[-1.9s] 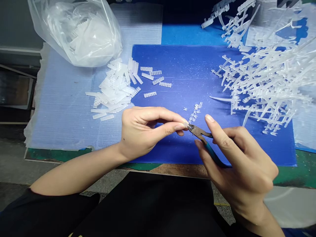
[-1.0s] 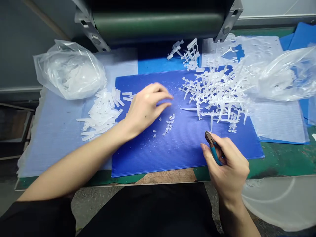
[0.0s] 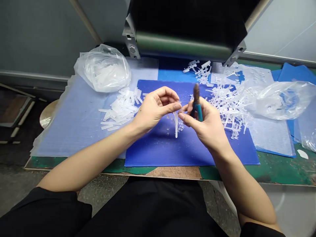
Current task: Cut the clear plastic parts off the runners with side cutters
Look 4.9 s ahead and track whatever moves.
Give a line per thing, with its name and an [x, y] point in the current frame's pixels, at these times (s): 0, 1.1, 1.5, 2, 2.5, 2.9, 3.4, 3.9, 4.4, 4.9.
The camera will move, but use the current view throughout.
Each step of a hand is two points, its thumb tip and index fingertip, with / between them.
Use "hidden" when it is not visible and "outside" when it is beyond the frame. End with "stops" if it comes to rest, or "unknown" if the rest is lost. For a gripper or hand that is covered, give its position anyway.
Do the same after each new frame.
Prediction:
side cutters with teal handles: [197, 105] [160, 137] [157, 139] [158, 139] [159, 140] [162, 139] [172, 128] [169, 138] [167, 140] [167, 142]
clear plastic runner with long stem: [176, 115] [154, 118] [157, 123] [154, 122] [155, 125] [154, 122] [147, 114] [149, 117] [156, 124] [158, 125]
left hand: [182, 108]/[178, 99] [144, 94]/[169, 111] [169, 107]/[176, 117] [137, 90]/[174, 119] [145, 91]/[173, 124] [134, 94]/[173, 114] [118, 93]/[161, 104] [121, 94]/[166, 109] [149, 99]/[176, 121] [150, 98]/[177, 123]
right hand: [179, 112]/[191, 110] [157, 142]/[156, 148] [155, 145]/[156, 154] [154, 146]/[153, 151] [153, 148]/[151, 149] [155, 143]/[157, 148] [169, 138]/[169, 136] [169, 144]/[168, 146] [170, 150]/[165, 148] [168, 151]/[165, 153]

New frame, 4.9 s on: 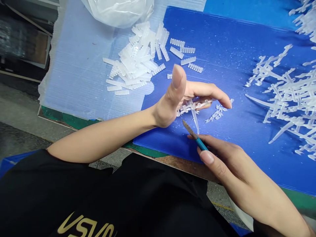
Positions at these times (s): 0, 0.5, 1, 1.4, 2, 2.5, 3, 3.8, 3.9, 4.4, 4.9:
side cutters with teal handles: [196, 137] [195, 130] [189, 133] [189, 134] [190, 129] [250, 131] [307, 107] [209, 126] [203, 130] [204, 123] [203, 123]
clear plastic runner with long stem: [193, 107] [190, 100] [189, 107] [190, 111] [190, 107] [195, 91] [233, 92] [189, 80] [190, 82] [202, 99] [206, 103]
left hand: [210, 20]/[231, 112] [171, 16]/[235, 92] [161, 28]/[239, 110] [171, 53]/[234, 120] [174, 51]/[233, 114] [170, 23]/[238, 74] [226, 108]/[266, 56] [158, 1]/[218, 76] outside/[215, 83] unknown
right hand: [196, 154]/[188, 151] [192, 144]/[187, 142] [188, 146]/[190, 154] [188, 146]/[180, 147] [193, 139]/[180, 139] [210, 131]/[217, 130] [239, 109]/[253, 112] [212, 130]/[198, 137] [207, 131]/[194, 140] [204, 130]/[201, 143] [202, 129]/[197, 140]

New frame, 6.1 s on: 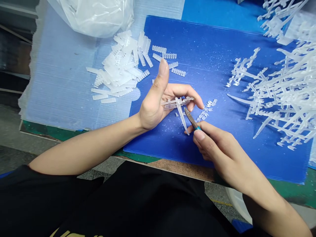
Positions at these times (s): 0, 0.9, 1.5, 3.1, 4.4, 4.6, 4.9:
side cutters with teal handles: [194, 123] [191, 126] [201, 118] hidden [211, 172] [239, 175] [270, 187]
clear plastic runner with long stem: [178, 103] [179, 111] [181, 103] hidden hidden hidden hidden
tiny clear plastic clip: hidden hidden hidden [200, 149] [201, 137] [194, 124] hidden
left hand: [161, 51]/[203, 110] [173, 64]/[201, 121] [170, 59]/[208, 104] [203, 147]/[201, 147] [198, 139]/[200, 140] [195, 117]/[193, 115] [230, 79]/[237, 79]
right hand: [192, 129]/[193, 143] [192, 132]/[192, 149] [185, 130]/[190, 134] unknown

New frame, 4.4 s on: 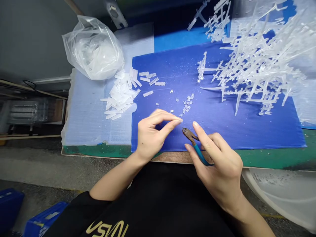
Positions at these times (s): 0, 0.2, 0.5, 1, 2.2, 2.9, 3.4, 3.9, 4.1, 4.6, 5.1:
side cutters with teal handles: [195, 144] [216, 140] [244, 143] [269, 90] [168, 91] [168, 98] [148, 122] [148, 122] [148, 122] [150, 121] [153, 120]
clear plastic runner with long stem: [203, 68] [203, 68] [203, 68] [207, 75] [149, 101] [124, 87] [141, 102] [135, 102] [137, 104] [143, 105] [144, 101]
left hand: [179, 121]/[180, 122] [178, 110]/[177, 109] [195, 76]/[201, 75] [189, 91]/[197, 94] [116, 67]/[156, 78] [59, 77]/[126, 54] [98, 70]/[159, 89] [88, 60]/[159, 93] [92, 59]/[161, 95] [105, 74]/[161, 96] [100, 66]/[160, 87]
right hand: [193, 143]/[196, 122] [208, 141]/[217, 120] [232, 143]/[251, 121] [231, 101]/[225, 93] [152, 105]/[160, 112] [158, 108]/[160, 111] [146, 125]/[146, 135] [145, 126]/[144, 133] [146, 127]/[148, 136] [146, 125]/[148, 132] [149, 124]/[153, 126]

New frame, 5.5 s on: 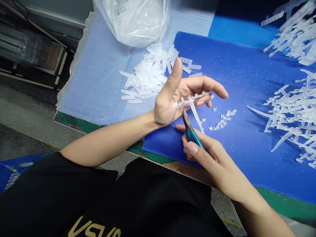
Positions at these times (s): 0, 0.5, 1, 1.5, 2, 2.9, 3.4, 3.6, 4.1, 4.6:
side cutters with teal handles: [190, 130] [188, 129] [188, 132] [188, 130] [187, 129] [189, 129] [195, 131] [237, 122] [229, 116] [231, 110]
clear plastic runner with long stem: [191, 101] [190, 105] [191, 108] [191, 110] [191, 107] [191, 109] [189, 92] [194, 97] [203, 97] [192, 101]
left hand: [170, 44]/[228, 96] [173, 40]/[230, 105] [165, 47]/[230, 112] [168, 54]/[227, 114] [160, 55]/[228, 109] [163, 60]/[227, 111] [162, 47]/[224, 84] [168, 52]/[228, 87] [201, 56]/[238, 79] [173, 44]/[226, 100]
right hand: [185, 140]/[173, 132] [183, 141]/[174, 124] [183, 144]/[180, 146] [187, 140]/[190, 155] [187, 139]/[173, 134] [187, 138]/[187, 151] [188, 136]/[193, 147] [207, 123]/[216, 124] [214, 115]/[213, 114] [213, 118]/[206, 118]

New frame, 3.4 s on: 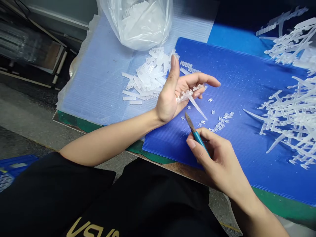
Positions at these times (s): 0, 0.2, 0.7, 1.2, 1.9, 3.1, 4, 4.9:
side cutters with teal handles: [195, 132] [234, 124] [227, 118] [229, 113] [197, 132] [196, 123] [200, 125] [201, 124]
clear plastic runner with long stem: [190, 95] [194, 99] [203, 100] [192, 104] [189, 100] [194, 110] [202, 106] [201, 105]
left hand: [166, 53]/[222, 89] [171, 57]/[226, 92] [202, 63]/[235, 84] [178, 52]/[225, 103] [177, 36]/[219, 103] [185, 48]/[211, 122] [202, 66]/[209, 118] [200, 59]/[205, 116]
right hand: [188, 137]/[193, 148] [206, 124]/[215, 126] [213, 117]/[212, 116] [212, 120]/[205, 120] [198, 127]/[191, 141] [200, 130]/[199, 148] [198, 129]/[201, 145] [201, 126]/[197, 142]

